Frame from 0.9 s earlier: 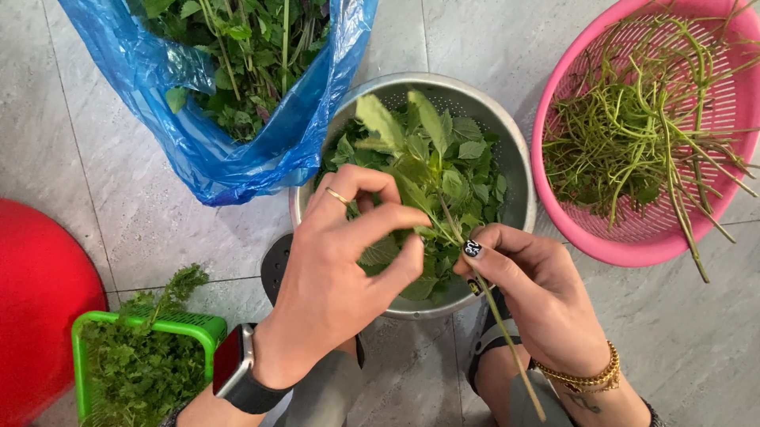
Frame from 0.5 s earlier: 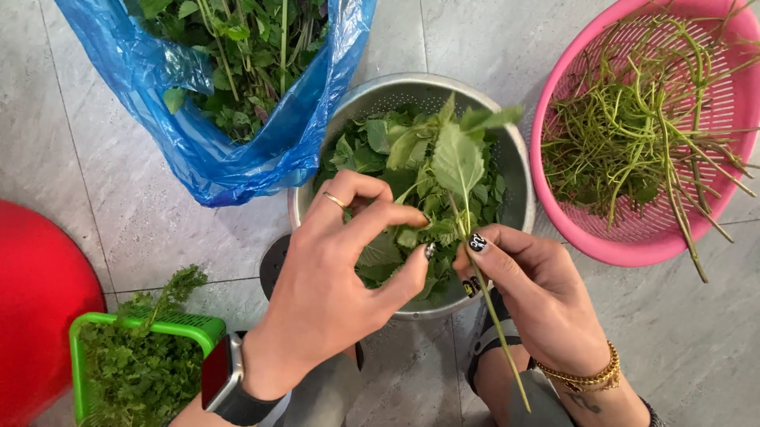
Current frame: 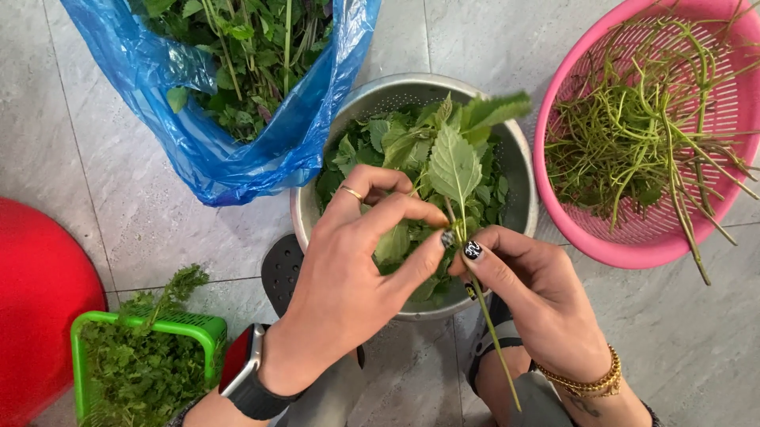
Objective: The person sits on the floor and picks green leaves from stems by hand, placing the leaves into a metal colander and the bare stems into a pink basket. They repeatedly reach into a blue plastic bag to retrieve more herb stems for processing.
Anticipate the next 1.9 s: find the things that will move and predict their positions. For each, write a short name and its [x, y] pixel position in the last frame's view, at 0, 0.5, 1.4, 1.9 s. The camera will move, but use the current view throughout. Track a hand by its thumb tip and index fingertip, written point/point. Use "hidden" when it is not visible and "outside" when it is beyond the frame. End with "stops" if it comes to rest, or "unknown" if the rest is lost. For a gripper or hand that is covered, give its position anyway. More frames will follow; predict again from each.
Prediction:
left hand: [441, 236]/[441, 223] [436, 237]/[435, 229] [445, 247]/[455, 239] [435, 228]/[448, 222]

